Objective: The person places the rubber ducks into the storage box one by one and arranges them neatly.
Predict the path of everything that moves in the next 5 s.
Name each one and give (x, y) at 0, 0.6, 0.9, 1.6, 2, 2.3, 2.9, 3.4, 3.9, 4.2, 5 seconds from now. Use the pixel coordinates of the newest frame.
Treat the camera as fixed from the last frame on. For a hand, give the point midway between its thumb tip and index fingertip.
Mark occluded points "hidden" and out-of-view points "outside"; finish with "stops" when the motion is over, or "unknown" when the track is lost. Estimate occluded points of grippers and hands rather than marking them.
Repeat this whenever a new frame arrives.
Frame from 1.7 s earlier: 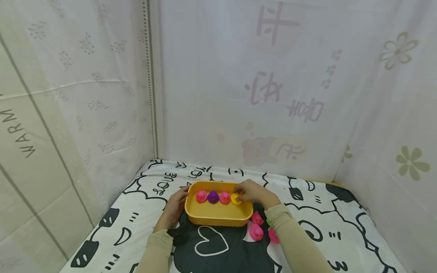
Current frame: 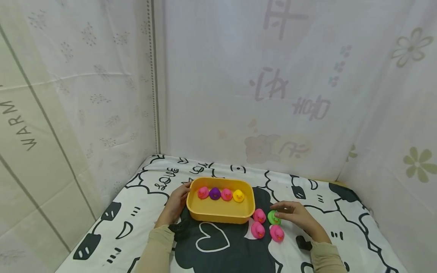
green rubber duck: (274, 218) (274, 218) (273, 218) (274, 218) (274, 218) (273, 218) (274, 217) (274, 216) (274, 213) (272, 209) (246, 185)
right hand: (269, 213) (271, 218) (270, 218) (270, 218) (270, 218) (269, 217) (270, 216) (270, 213) (270, 210) (268, 206) (240, 184)

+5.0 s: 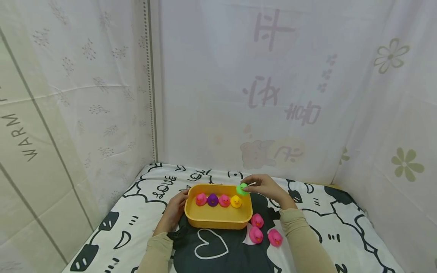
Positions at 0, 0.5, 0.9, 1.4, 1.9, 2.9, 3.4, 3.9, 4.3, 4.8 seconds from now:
green rubber duck: (242, 190) (214, 201) (208, 210) (200, 214) stops
right hand: (237, 188) (207, 200) (201, 209) (193, 215) (191, 217) (196, 207) (211, 206) (232, 205) (251, 209) (255, 215)

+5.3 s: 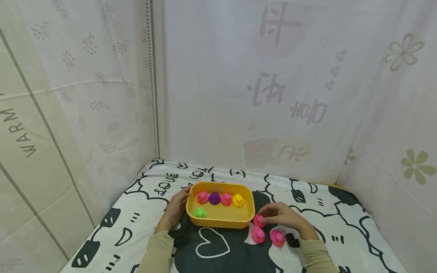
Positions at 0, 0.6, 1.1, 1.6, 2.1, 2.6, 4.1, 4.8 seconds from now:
pink rubber duck: (259, 221) (258, 221) (259, 221) (258, 222) (259, 221) (258, 221) (262, 209) (249, 196)
right hand: (256, 219) (254, 221) (254, 221) (254, 221) (254, 221) (254, 221) (257, 206) (243, 195)

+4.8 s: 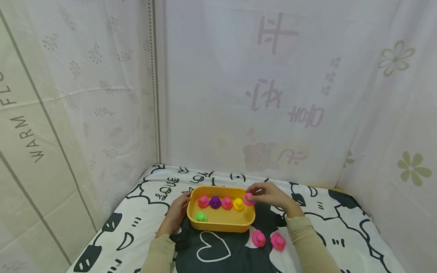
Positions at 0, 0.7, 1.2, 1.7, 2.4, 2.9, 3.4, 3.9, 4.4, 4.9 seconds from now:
pink rubber duck: (249, 199) (227, 204) (216, 215) stops
right hand: (243, 198) (220, 203) (209, 214) (207, 216) (213, 212) (241, 212) (257, 218) (257, 229) (253, 235) (253, 235)

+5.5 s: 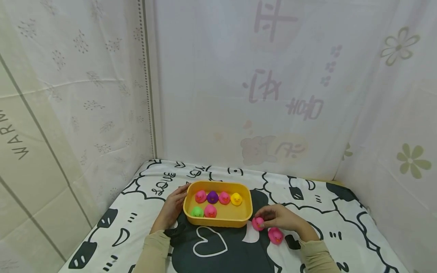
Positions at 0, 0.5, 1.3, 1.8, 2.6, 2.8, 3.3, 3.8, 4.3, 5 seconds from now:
pink rubber duck: (258, 224) (258, 223) (259, 220) (261, 214) (247, 198) (239, 199) (229, 207) (225, 214) stops
right hand: (253, 223) (253, 221) (254, 219) (256, 213) (241, 196) (233, 198) (222, 207) (217, 216) (216, 217) (217, 212)

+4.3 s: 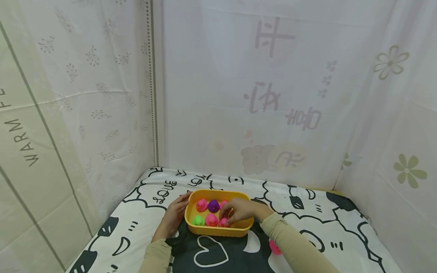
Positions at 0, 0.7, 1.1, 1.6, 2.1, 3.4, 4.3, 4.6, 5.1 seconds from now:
pink rubber duck: (274, 246) (274, 246) (274, 246) (274, 246) (274, 246) (276, 244) (272, 227) stops
right hand: (218, 224) (219, 219) (222, 215) (236, 207) (256, 213) (272, 244) (268, 227) (267, 226) (266, 224)

